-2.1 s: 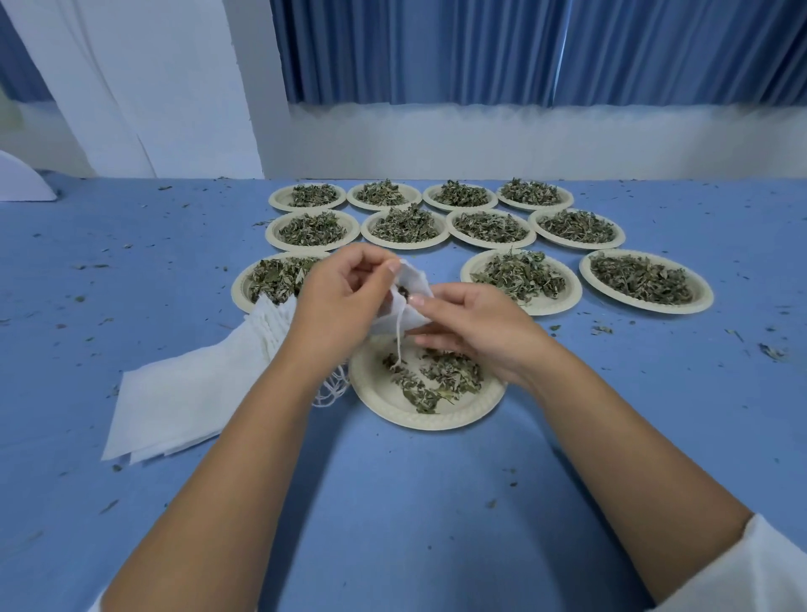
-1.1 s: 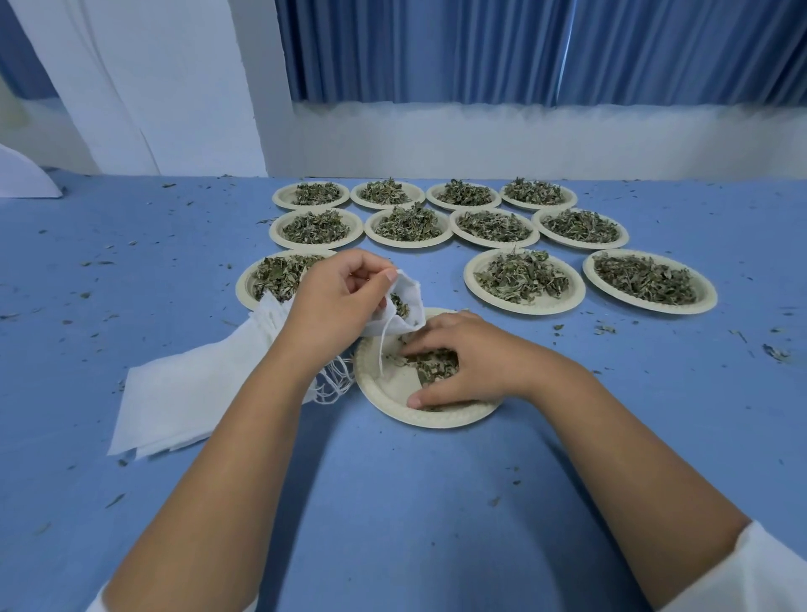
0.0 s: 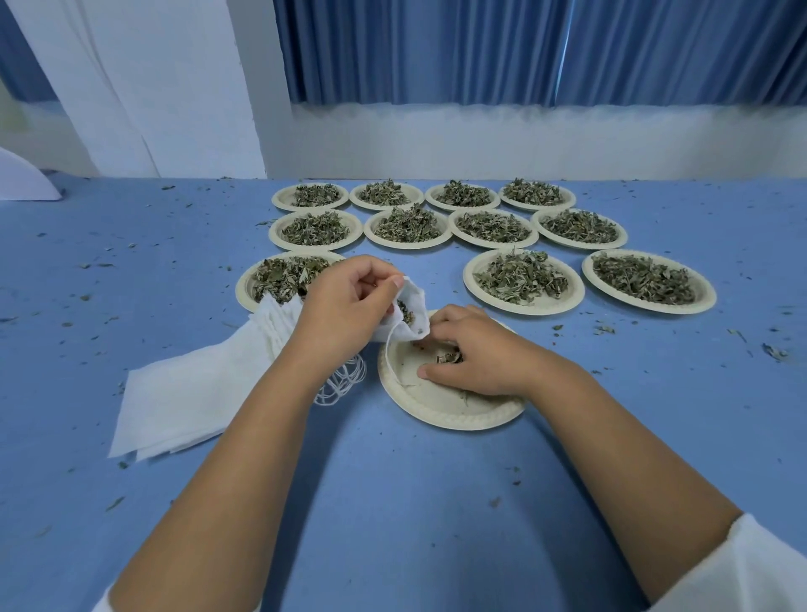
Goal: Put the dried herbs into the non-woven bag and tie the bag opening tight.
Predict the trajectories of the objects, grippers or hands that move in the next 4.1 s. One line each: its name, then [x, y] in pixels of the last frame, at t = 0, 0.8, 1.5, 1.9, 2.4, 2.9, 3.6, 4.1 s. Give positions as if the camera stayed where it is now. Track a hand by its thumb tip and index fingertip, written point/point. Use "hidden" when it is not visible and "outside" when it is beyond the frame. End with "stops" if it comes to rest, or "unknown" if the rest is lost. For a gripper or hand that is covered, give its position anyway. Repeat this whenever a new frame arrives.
white non-woven drawstring bag: [405, 312] [411, 318] [411, 320] [412, 318] [412, 318] [416, 337] [415, 332] [417, 330]
bunch of dried herbs: [446, 358] [464, 379] [450, 368] [453, 370] [470, 315] [451, 330] [433, 312] [434, 307]
left hand: [396, 276]/[405, 281] [406, 285]/[413, 290] [403, 285]/[410, 291] [405, 284]/[410, 289] [402, 284]/[410, 290] [428, 301]/[436, 305] [420, 294]/[431, 300] [422, 287]/[429, 295]
right hand: [416, 371]/[411, 342] [434, 364]/[431, 334] [437, 399]/[411, 346] [433, 379]/[425, 371] [452, 312]/[451, 302] [436, 331]/[430, 330] [431, 315]/[429, 306] [438, 305]/[456, 288]

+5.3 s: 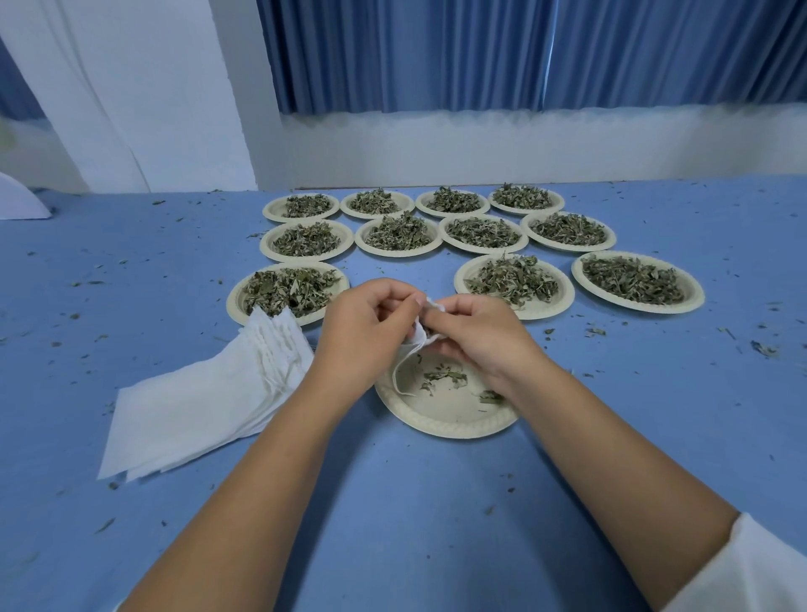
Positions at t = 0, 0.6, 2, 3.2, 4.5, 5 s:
white non-woven drawstring bag: [417, 329] [416, 317] [416, 324] [413, 323] [403, 327] [400, 333]
left hand: [417, 296]/[425, 302] [404, 284]/[413, 291] [404, 289]/[413, 293] [402, 288]/[410, 292] [399, 280]/[408, 284] [403, 288]/[407, 289]
right hand: [412, 312]/[421, 320] [412, 325]/[406, 313] [496, 349]/[479, 351] [435, 378]/[431, 371] [426, 292]/[420, 279] [426, 314]/[407, 295]

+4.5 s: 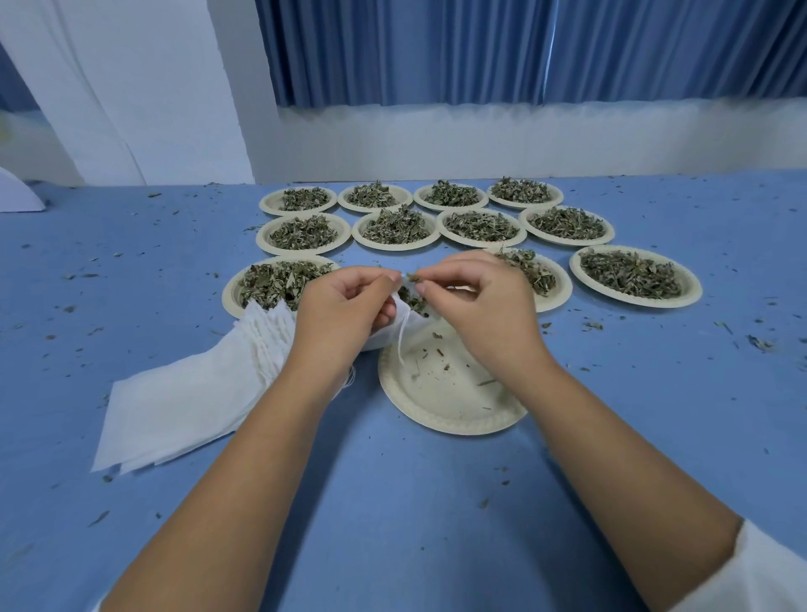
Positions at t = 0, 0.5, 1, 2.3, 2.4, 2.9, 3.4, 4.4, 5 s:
left hand: [394, 273]/[404, 277] [399, 281]/[403, 282] [400, 283]/[403, 293] [401, 282]/[405, 289] [397, 281]/[402, 289] [399, 281]/[404, 288] [397, 280]/[401, 287] stops
right hand: [422, 285]/[416, 272] [422, 307]/[402, 288] [416, 317]/[405, 298] [475, 339]/[444, 359] [490, 325]/[461, 346] [470, 333]/[441, 350] [479, 333]/[430, 342] [443, 346]/[442, 352] [423, 351]/[425, 341]

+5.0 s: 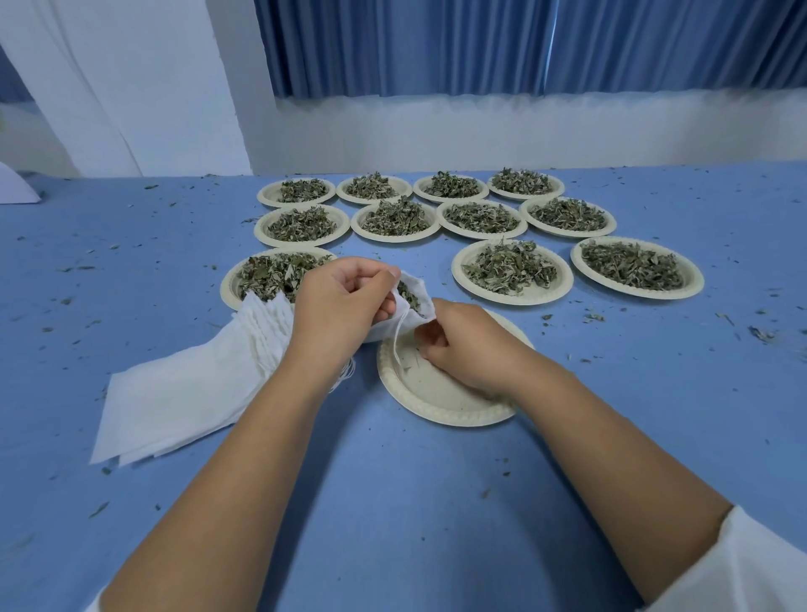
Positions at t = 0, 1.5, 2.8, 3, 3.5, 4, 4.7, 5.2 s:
white non-woven drawstring bag: [406, 309] [397, 317] [404, 308] [406, 308] [395, 312] [400, 306] [420, 319] [415, 318]
left hand: [393, 269]/[397, 277] [394, 269]/[401, 275] [391, 269]/[395, 274] [391, 269]/[397, 275] [390, 268]/[397, 273] [391, 265]/[397, 274] [424, 286]/[432, 293] [412, 279]/[420, 284]
right hand: [423, 343]/[425, 333] [408, 295]/[402, 293] [427, 347]/[432, 349] [431, 340]/[434, 345] [411, 292]/[409, 292] [415, 301]/[421, 273] [410, 328]/[416, 327] [414, 314]/[420, 320]

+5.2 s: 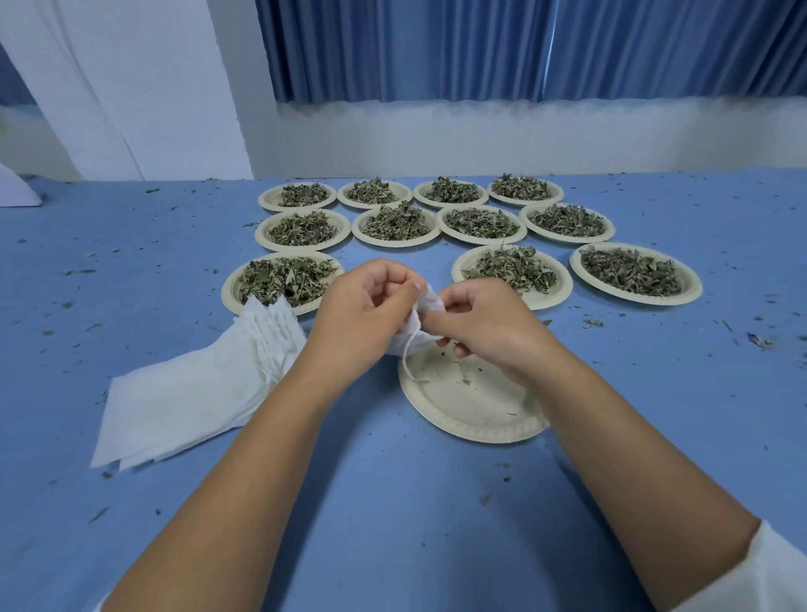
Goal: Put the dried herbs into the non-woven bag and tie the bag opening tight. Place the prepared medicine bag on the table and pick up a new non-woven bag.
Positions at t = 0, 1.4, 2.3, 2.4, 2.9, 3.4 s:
white non-woven drawstring bag: [416, 323] [693, 235] [718, 252] [721, 247] [730, 255] [730, 255]
paper plate with few herbs: [477, 382] [477, 382] [477, 382] [477, 382] [477, 382] [430, 373]
left hand: [413, 285]/[421, 289] [741, 279]/[733, 261] [739, 301]/[737, 286] [739, 290]/[736, 272] [552, 326]/[550, 321] [520, 372]/[483, 365]
right hand: [415, 319]/[421, 325] [716, 269]/[731, 262] [752, 253]/[786, 249] [748, 236]/[779, 227] [560, 277]/[559, 295] [552, 288]/[574, 287]

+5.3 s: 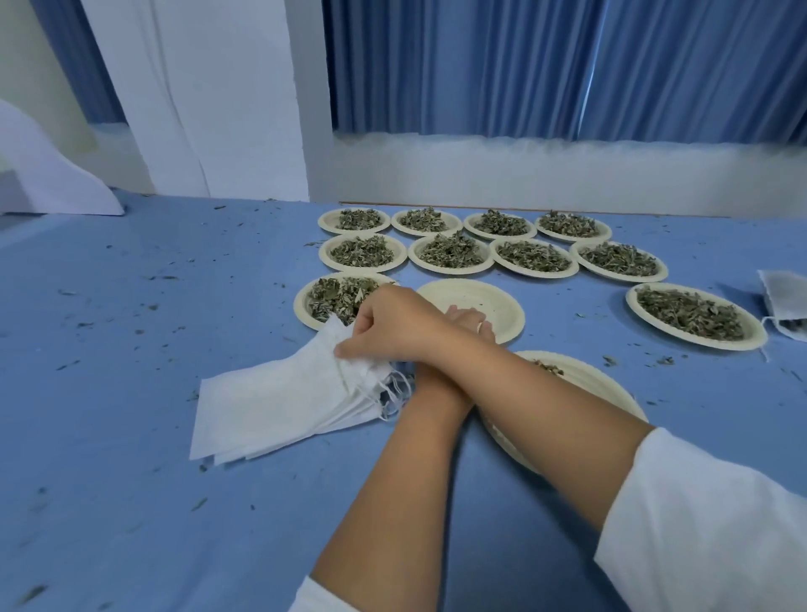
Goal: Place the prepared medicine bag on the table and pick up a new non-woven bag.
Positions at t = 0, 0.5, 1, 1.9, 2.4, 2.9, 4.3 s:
white non-woven drawstring bag: [277, 394] [309, 335] [430, 233] [482, 291] [453, 283] [463, 346] [496, 357]
bunch of dried herbs: hidden hidden hidden hidden hidden [542, 385] [545, 310]
right hand: [342, 345]/[374, 355] [363, 290]/[364, 302] [459, 227]/[466, 229] [511, 295]/[524, 295] [486, 312]/[501, 300] [526, 396]/[510, 370] [546, 307]/[544, 288]

